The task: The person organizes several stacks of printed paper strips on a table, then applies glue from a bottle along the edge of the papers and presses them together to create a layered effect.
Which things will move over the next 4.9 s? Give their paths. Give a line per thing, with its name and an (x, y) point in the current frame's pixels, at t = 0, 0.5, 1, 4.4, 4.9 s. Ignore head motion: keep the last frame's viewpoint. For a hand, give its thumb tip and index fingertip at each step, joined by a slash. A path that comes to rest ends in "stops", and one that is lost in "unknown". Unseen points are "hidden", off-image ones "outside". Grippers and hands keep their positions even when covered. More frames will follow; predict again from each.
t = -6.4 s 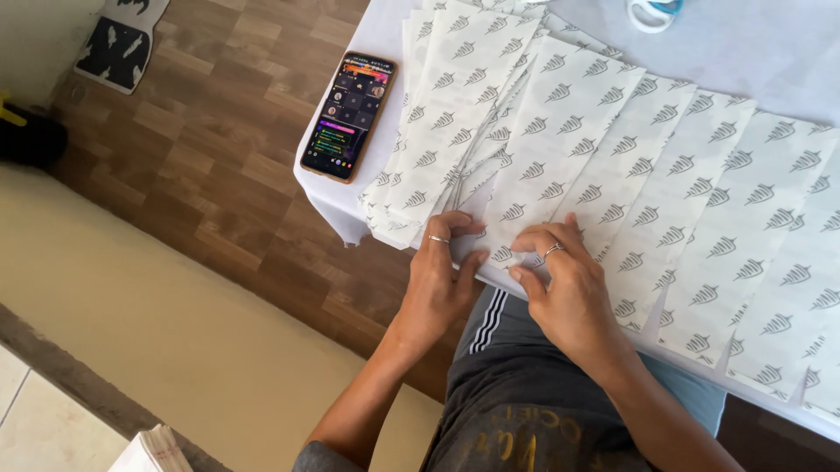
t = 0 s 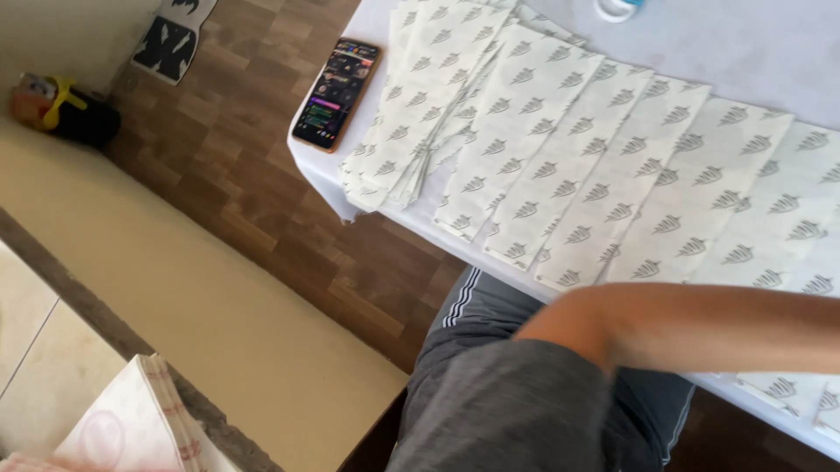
bunch of leaf-printed white paper strips: (650, 190) (650, 190) (704, 251) (701, 224) (693, 208)

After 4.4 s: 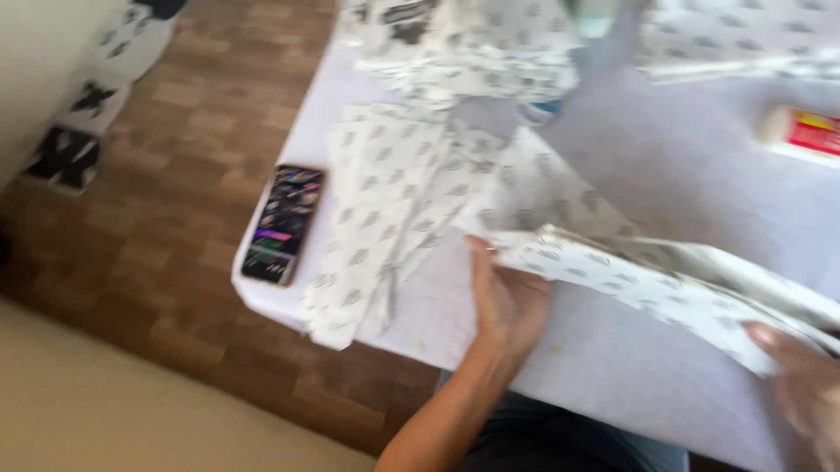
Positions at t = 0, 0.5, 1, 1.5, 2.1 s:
bunch of leaf-printed white paper strips: (650, 282) (650, 272) (706, 298) (708, 320) (671, 310)
left hand: (467, 233)/(514, 211) (562, 264)/(542, 223) (559, 283)/(530, 229) (612, 314)/(590, 246) (613, 305)/(601, 248)
right hand: (755, 321)/(803, 325) (721, 319)/(776, 279) (779, 346)/(826, 330) outside outside

